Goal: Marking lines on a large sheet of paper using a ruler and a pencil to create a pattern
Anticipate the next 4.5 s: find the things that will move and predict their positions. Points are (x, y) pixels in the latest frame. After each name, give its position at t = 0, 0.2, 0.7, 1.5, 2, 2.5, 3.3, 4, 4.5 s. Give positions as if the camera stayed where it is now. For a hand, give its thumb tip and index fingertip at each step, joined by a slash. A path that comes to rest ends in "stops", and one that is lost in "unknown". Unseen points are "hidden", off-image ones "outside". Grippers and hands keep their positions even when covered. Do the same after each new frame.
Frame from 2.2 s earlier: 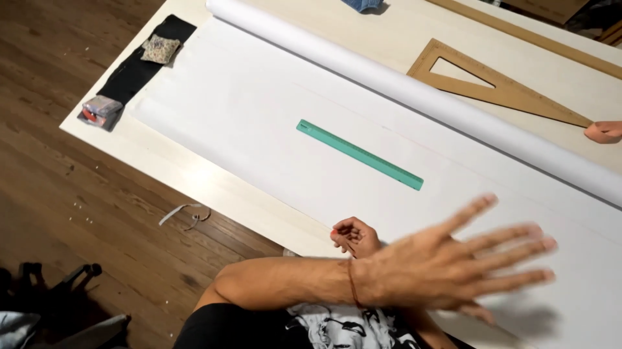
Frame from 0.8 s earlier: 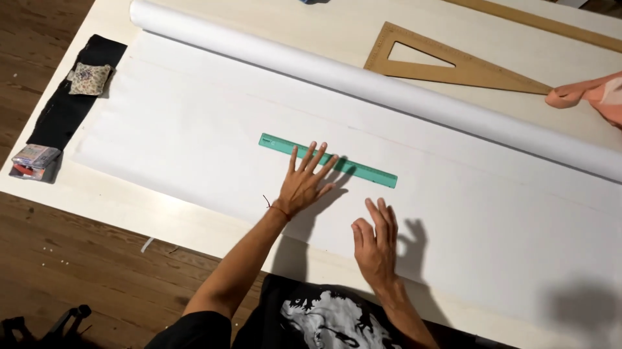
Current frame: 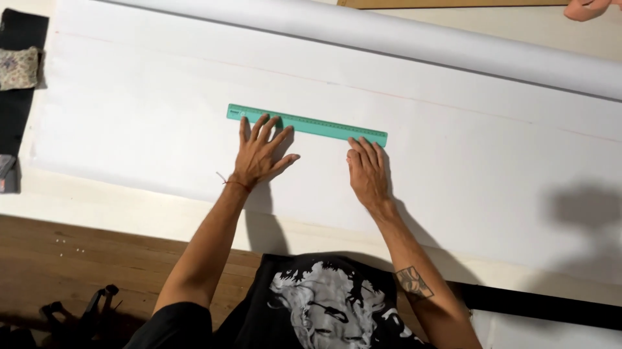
green plastic ruler: (307, 125) (300, 121) (294, 118) (290, 116) stops
small pink marking chalk: hidden hidden hidden hidden hidden (327, 120) (309, 109) stops
left hand: (299, 157)/(292, 128) (292, 154)/(286, 124) (290, 148)/(280, 120) (288, 144)/(276, 118) (290, 147)/(284, 121) (295, 153)/(282, 121) (290, 150)/(280, 121) stops
right hand: (347, 156)/(350, 155) (346, 154)/(349, 152) (344, 153)/(347, 151) (343, 152)/(344, 148) (342, 152)/(344, 148) (325, 121)/(327, 113) (312, 114)/(309, 109) stops

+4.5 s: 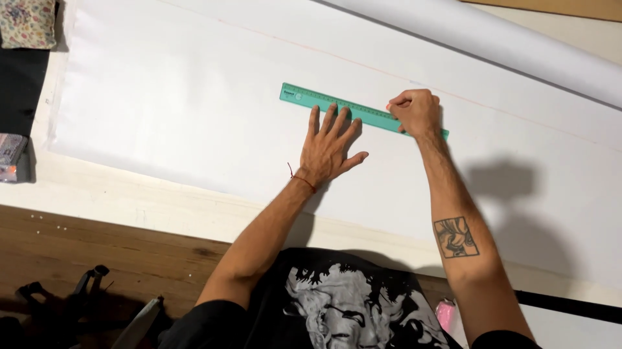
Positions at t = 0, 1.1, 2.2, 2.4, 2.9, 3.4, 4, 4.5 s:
small pink marking chalk: (389, 107) (368, 95) (340, 95) (339, 94) (339, 95) (336, 81) (291, 82) (291, 80)
right hand: (393, 109)/(388, 105) (368, 96)/(368, 89) (339, 96)/(340, 93) (340, 96)/(339, 93) (339, 97)/(337, 95) (337, 81)/(336, 76) (291, 82)/(291, 79) (293, 79)/(291, 77)

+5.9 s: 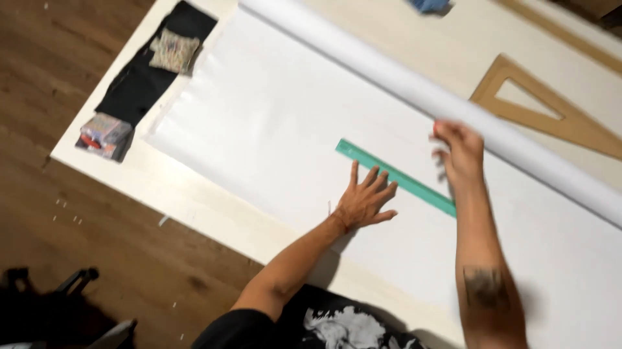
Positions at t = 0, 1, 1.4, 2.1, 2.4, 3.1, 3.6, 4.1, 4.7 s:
green plastic ruler: (402, 180) (409, 185) (405, 188) (415, 200) (416, 200) (305, 137) (294, 124) (286, 113) (289, 114)
small pink marking chalk: (437, 126) (485, 290) (483, 319) (480, 310) (462, 299) (355, 251) (349, 204) hidden hidden
left hand: (398, 213)/(396, 184) (436, 234)/(438, 209) (439, 242)/(432, 208) (442, 283)/(444, 255) (422, 246)/(425, 212) (308, 174)/(305, 145) (292, 159)/(293, 130) (285, 150)/(285, 120) (285, 154)/(287, 126)
right hand: (437, 127)/(441, 124) (486, 291)/(482, 283) (484, 320)/(478, 313) (482, 310)/(478, 305) (462, 299)/(461, 296) (356, 251)/(352, 246) (348, 207)/(349, 204) (337, 162)/(337, 162) (337, 167)/(337, 166)

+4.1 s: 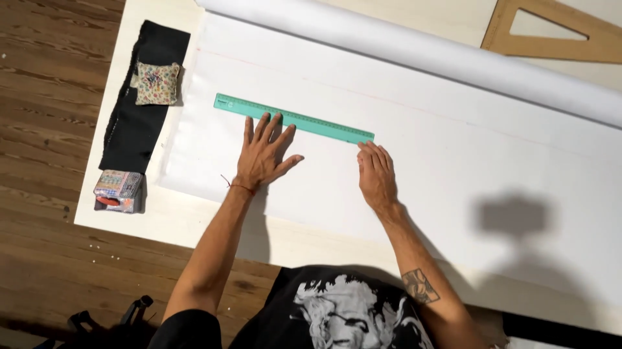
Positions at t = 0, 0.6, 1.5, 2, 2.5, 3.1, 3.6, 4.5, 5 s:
small pink marking chalk: hidden hidden (438, 232) (457, 242) (420, 231) hidden hidden hidden hidden
left hand: (303, 158)/(294, 127) (304, 163)/(298, 133) (261, 274)/(292, 233) (291, 278)/(319, 238) (316, 230)/(313, 214) (296, 175)/(289, 157) (287, 152)/(280, 120) stops
right hand: (358, 157)/(359, 155) (363, 164)/(362, 162) (439, 240)/(435, 241) (459, 246)/(458, 249) (423, 232)/(420, 236) (349, 168)/(348, 168) (350, 154)/(352, 153) (342, 146)/(341, 142) (265, 240)/(265, 220)

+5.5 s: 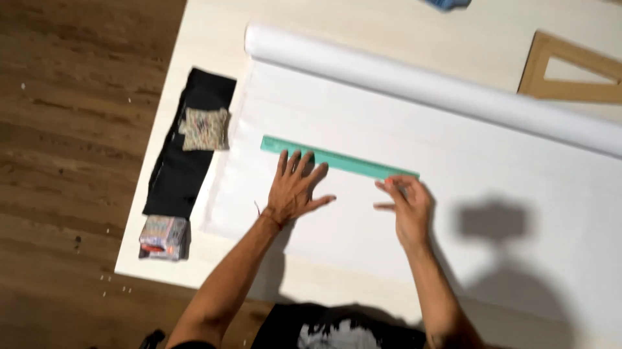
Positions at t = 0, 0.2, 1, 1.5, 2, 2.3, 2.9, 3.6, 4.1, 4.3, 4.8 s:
small pink marking chalk: (389, 181) (375, 163) (360, 156) (402, 131) (366, 154) stops
right hand: (390, 182)/(392, 179) (374, 162)/(377, 158) (364, 159)/(358, 154) (402, 133)/(401, 131) (365, 154)/(366, 155) (361, 156)/(359, 157) (360, 156)/(360, 158) (360, 157)/(359, 158) (359, 154)/(359, 154) (365, 154)/(361, 156) (364, 155)/(360, 156)

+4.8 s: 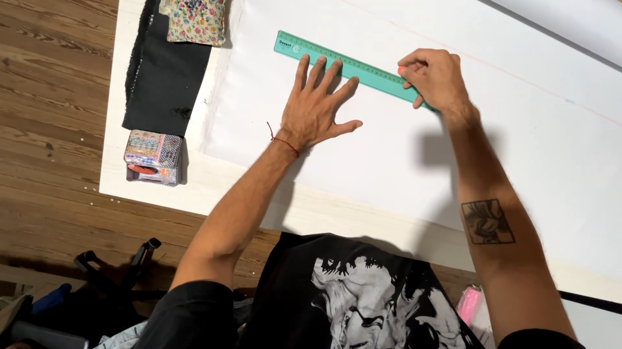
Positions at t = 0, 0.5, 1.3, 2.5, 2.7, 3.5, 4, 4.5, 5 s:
small pink marking chalk: (401, 71) (399, 73) (398, 71) (370, 45) (358, 48) (343, 51) (344, 49) (345, 46) (344, 53)
right hand: (405, 71)/(398, 72) (399, 72)/(396, 75) (402, 68)/(397, 76) (375, 48)/(367, 46) (358, 48)/(356, 49) (342, 52)/(344, 52) (348, 52)/(343, 45) (346, 52)/(343, 45) (346, 54)/(342, 56)

